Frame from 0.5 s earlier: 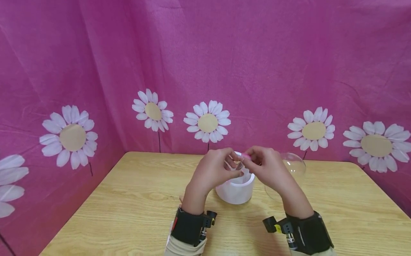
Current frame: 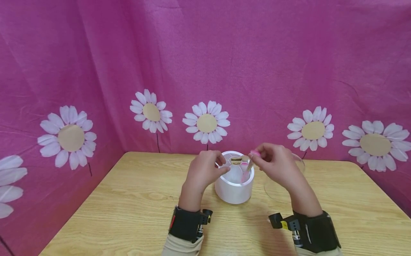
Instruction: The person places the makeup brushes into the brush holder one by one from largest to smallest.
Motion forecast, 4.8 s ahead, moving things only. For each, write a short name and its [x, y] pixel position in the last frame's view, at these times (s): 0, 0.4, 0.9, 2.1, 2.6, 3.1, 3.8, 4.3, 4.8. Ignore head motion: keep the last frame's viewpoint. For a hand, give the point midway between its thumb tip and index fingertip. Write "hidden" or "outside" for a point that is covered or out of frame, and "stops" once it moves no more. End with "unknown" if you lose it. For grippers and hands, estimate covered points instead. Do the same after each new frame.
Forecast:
pink makeup brush with orange bristles: hidden hidden hidden hidden hidden hidden [183, 220] [186, 207] [190, 199]
pink makeup brush with orange bristles: hidden hidden hidden hidden hidden [188, 208] [188, 208] [191, 207] [194, 196]
left hand: [228, 165] [228, 168] [229, 170] [231, 171] [221, 171] [192, 188] [188, 203] [191, 195] [191, 189]
right hand: [252, 156] [253, 156] [247, 161] [247, 164] stops

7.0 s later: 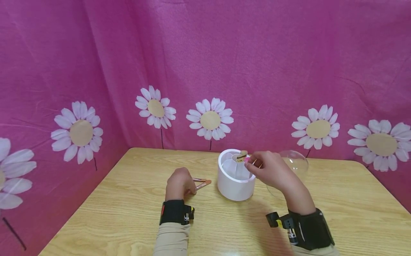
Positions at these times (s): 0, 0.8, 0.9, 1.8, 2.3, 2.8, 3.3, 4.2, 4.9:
pink makeup brush with orange bristles: [196, 188] [200, 162] [201, 157] [244, 153] [246, 154] [248, 156] [248, 158] [251, 161] [248, 167]
pink makeup brush with orange bristles: [196, 180] [187, 185] stops
left hand: [196, 188] [202, 166] [205, 160] [246, 160] [243, 158] [226, 161] [230, 165] [231, 173] [231, 173]
right hand: [247, 165] [248, 165] [248, 165] [247, 153] [249, 153] [250, 155] [250, 156] [251, 157] [248, 159]

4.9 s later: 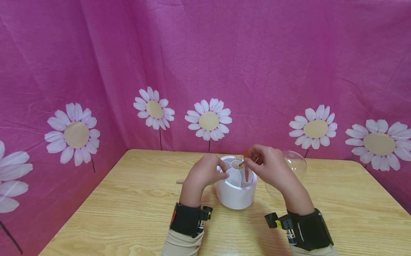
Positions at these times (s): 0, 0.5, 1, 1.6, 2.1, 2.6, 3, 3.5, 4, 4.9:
pink makeup brush with orange bristles: [247, 167] [245, 176] [249, 181] [253, 180] [250, 181] [243, 180] stops
pink makeup brush with orange bristles: [181, 182] [181, 182] [181, 182] [181, 182] [181, 182] [181, 182] [181, 182] [181, 182] [196, 182] [192, 179]
left hand: [229, 173] [229, 173] [229, 173] [229, 173] [229, 173] [229, 173] [229, 171] [218, 164] [203, 173] [195, 180]
right hand: [246, 159] [246, 166] [247, 166] [259, 177] [253, 177] [250, 173] stops

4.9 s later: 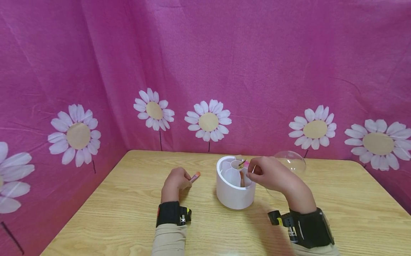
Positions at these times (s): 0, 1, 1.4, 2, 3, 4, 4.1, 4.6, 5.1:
pink makeup brush with orange bristles: [192, 179] [206, 153] [217, 149] [238, 155] [245, 156] [251, 172] [251, 171] [249, 173] [248, 176]
left hand: [195, 181] [209, 156] [220, 151] [238, 158] [244, 160] [235, 170] stops
right hand: [249, 173] [249, 169] [247, 158] [245, 151] [249, 151] [250, 164] [250, 164] [250, 164] [250, 168]

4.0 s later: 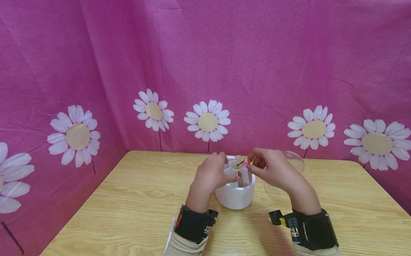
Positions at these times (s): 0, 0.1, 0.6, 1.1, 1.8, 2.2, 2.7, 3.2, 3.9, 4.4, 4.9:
pink makeup brush with orange bristles: [249, 171] [249, 171] [246, 173] [245, 176] [245, 179] [241, 182] [247, 178] stops
left hand: [234, 170] [234, 170] [234, 170] [233, 171] [233, 172] [233, 173] [233, 171] [237, 169] [232, 165] [185, 191] unknown
right hand: [249, 164] [249, 164] [249, 164] [248, 168] [247, 172] [247, 173] [246, 172] [246, 173] [247, 171] stops

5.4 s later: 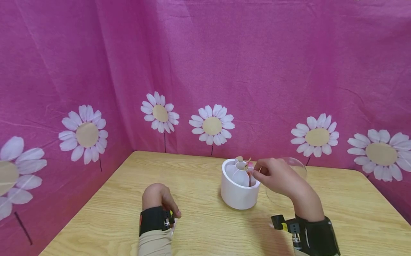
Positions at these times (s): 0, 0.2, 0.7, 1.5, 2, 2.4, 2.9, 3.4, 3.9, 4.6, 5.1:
thin white makeup brush: [174, 228] [174, 227] [180, 234] [244, 175] [245, 171] [245, 173] [247, 174] [245, 176] [245, 178] [241, 181] [242, 183]
right hand: [252, 173] [253, 173] [253, 173] [247, 174] [244, 168] [245, 166] [247, 166] [248, 166] [249, 169] [246, 173] [246, 174]

